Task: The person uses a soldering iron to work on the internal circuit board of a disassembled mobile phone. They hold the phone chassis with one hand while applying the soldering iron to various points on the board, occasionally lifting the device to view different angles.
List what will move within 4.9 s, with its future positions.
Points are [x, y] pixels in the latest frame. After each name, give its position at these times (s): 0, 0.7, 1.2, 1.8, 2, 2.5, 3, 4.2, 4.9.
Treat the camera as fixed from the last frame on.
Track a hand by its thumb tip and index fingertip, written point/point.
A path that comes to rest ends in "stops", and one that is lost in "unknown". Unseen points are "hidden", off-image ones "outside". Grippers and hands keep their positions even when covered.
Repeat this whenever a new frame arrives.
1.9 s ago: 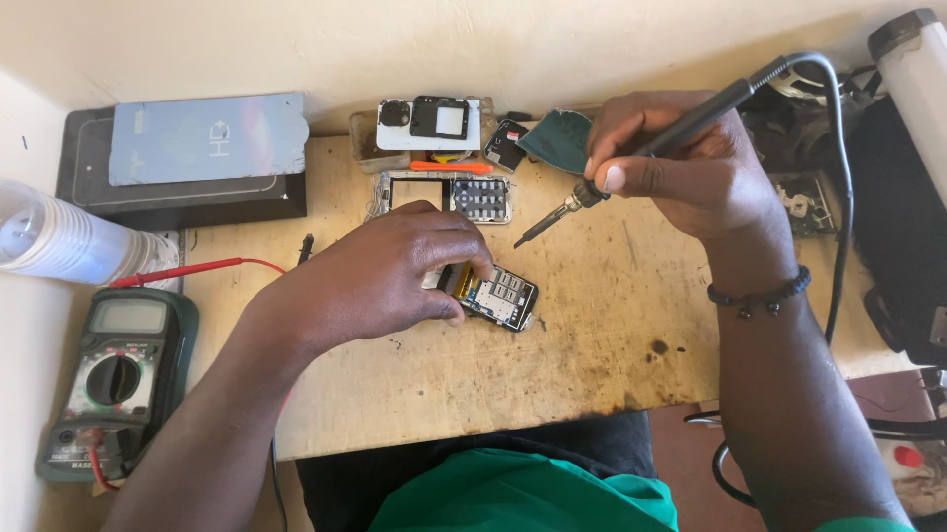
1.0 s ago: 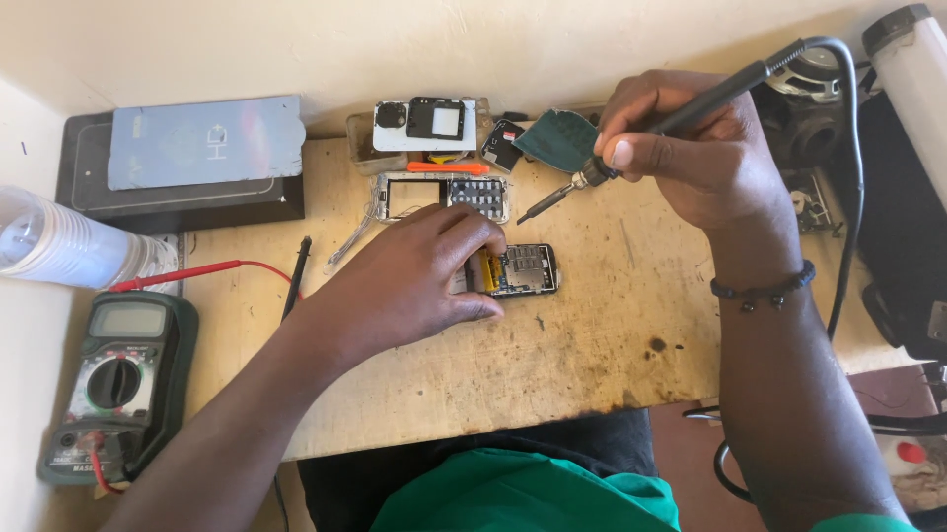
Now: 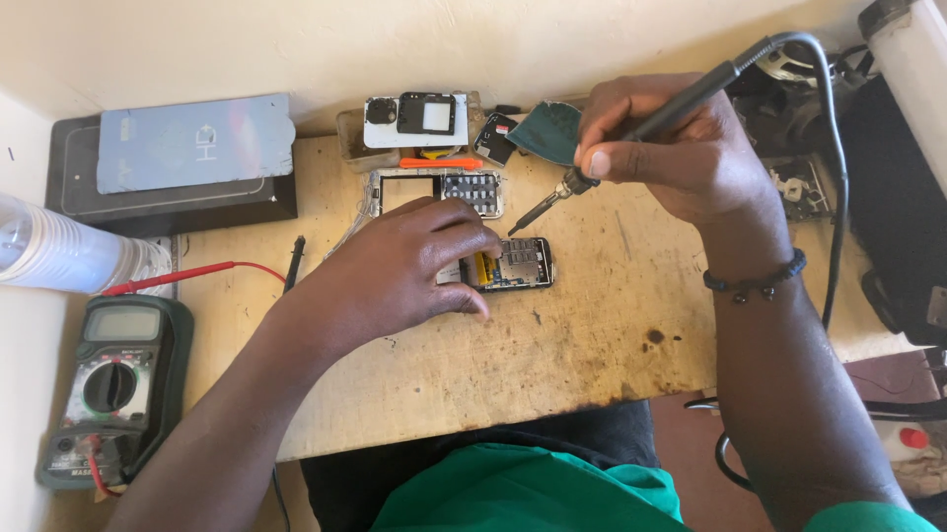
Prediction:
black soldering iron: [636, 139] [632, 135] [638, 130] [635, 131] [637, 129] [637, 128] [622, 131] [525, 202] [529, 191]
phone chassis with exposed circuit board: [496, 266] [496, 266] [501, 267] [500, 267] [503, 267] [505, 267] [497, 263] [496, 253] [497, 247]
left hand: [486, 313]/[498, 246] [488, 315]/[500, 251] [490, 312]/[495, 259] [486, 313]/[496, 247] [488, 315]/[491, 259] [494, 303]/[496, 256] [456, 306]/[473, 234] [459, 291]/[472, 235] [468, 289]/[497, 228]
right hand: [586, 160]/[584, 156] [572, 150]/[581, 157] [580, 144]/[591, 154] [576, 147]/[585, 151] [578, 145]/[586, 151] [578, 143]/[589, 149] [610, 167]/[561, 127] [516, 290]/[492, 208] [513, 276]/[494, 197]

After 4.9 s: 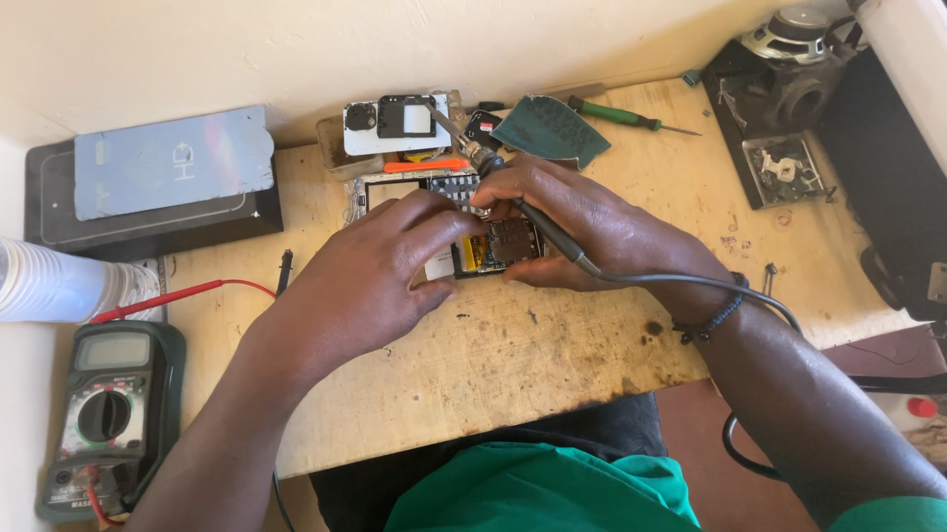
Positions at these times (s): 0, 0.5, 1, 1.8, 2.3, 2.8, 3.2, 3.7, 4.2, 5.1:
black soldering iron: [511, 192] [510, 194] [510, 193] [511, 193] [509, 193] [510, 193] [511, 195] [510, 194] [511, 195] [643, 129]
left hand: [457, 294]/[482, 230] [452, 287]/[484, 241] [450, 285]/[479, 235] [445, 284]/[488, 234] [450, 286]/[481, 239] [453, 284]/[481, 235] [431, 280]/[477, 243] [449, 277]/[472, 246] [444, 277]/[470, 248] [434, 275]/[473, 238]
right hand: [501, 280]/[475, 201] [502, 278]/[477, 201] [500, 279]/[474, 202] [503, 281]/[474, 200] [502, 282]/[475, 200] [502, 281]/[474, 199] [502, 282]/[475, 202] [503, 281]/[476, 200] [500, 281]/[473, 203] [618, 149]/[599, 144]

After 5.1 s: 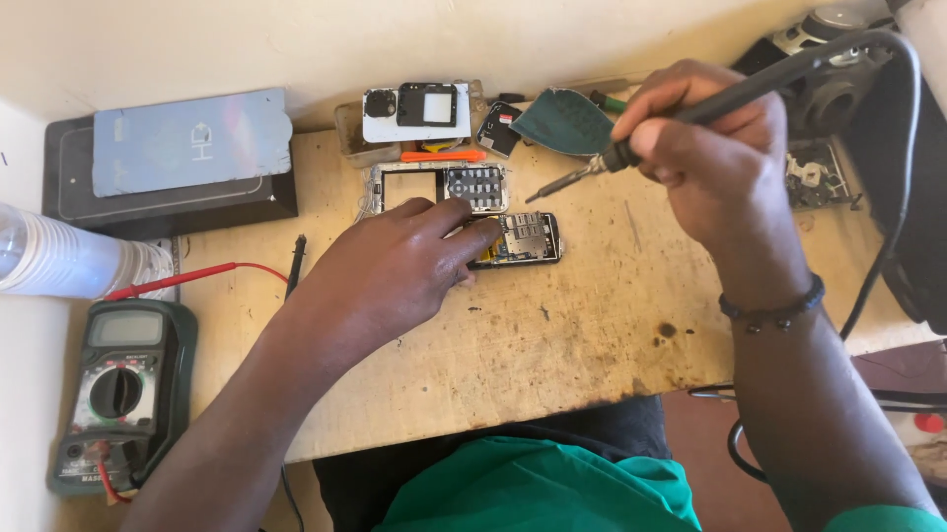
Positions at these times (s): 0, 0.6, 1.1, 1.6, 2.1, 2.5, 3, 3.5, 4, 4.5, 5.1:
black soldering iron: [673, 126] [625, 161] [619, 169] [619, 173] [628, 171] [615, 185] [607, 184] [625, 176] [620, 181] [606, 197] [618, 185]
right hand: [646, 146]/[627, 140] [578, 167]/[574, 180] [573, 175]/[571, 193] [575, 182]/[571, 196] [583, 181]/[579, 190] [571, 195]/[571, 204] [557, 188]/[563, 204] [582, 183]/[579, 200] [576, 187]/[574, 202] [564, 201]/[565, 215] [574, 186]/[572, 208]

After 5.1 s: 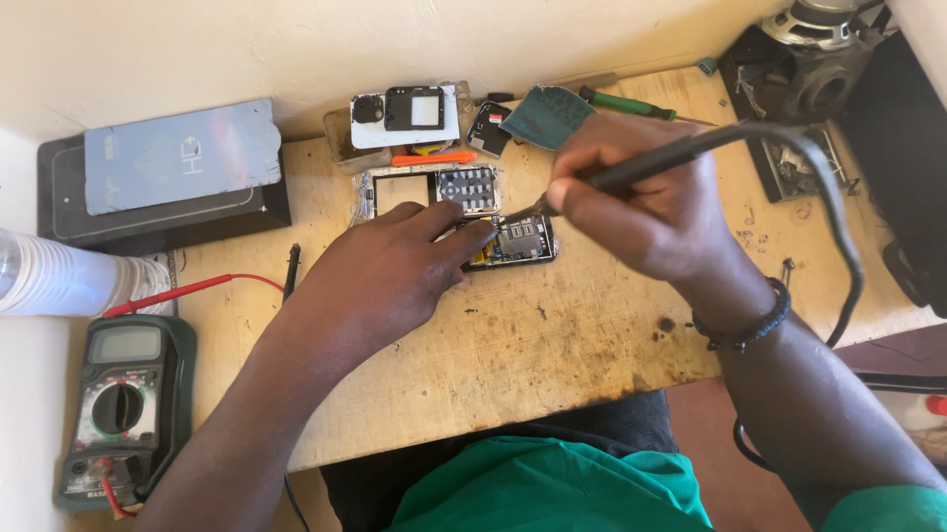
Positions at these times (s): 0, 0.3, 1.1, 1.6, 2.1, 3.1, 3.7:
black soldering iron: [602, 180] [744, 81] [841, 51] [937, 111] outside [889, 102] [881, 104]
left hand: [455, 274]/[483, 229] [454, 271]/[481, 231] [495, 277]/[491, 231] [622, 198]/[607, 156] [671, 169]/[659, 145] [659, 178]/[647, 158] [662, 178]/[636, 168]
right hand: [559, 183]/[558, 205] [686, 75]/[684, 86] [824, 28]/[828, 57] [938, 89]/[926, 126] outside [834, 91]/[833, 97] [781, 122]/[815, 111]

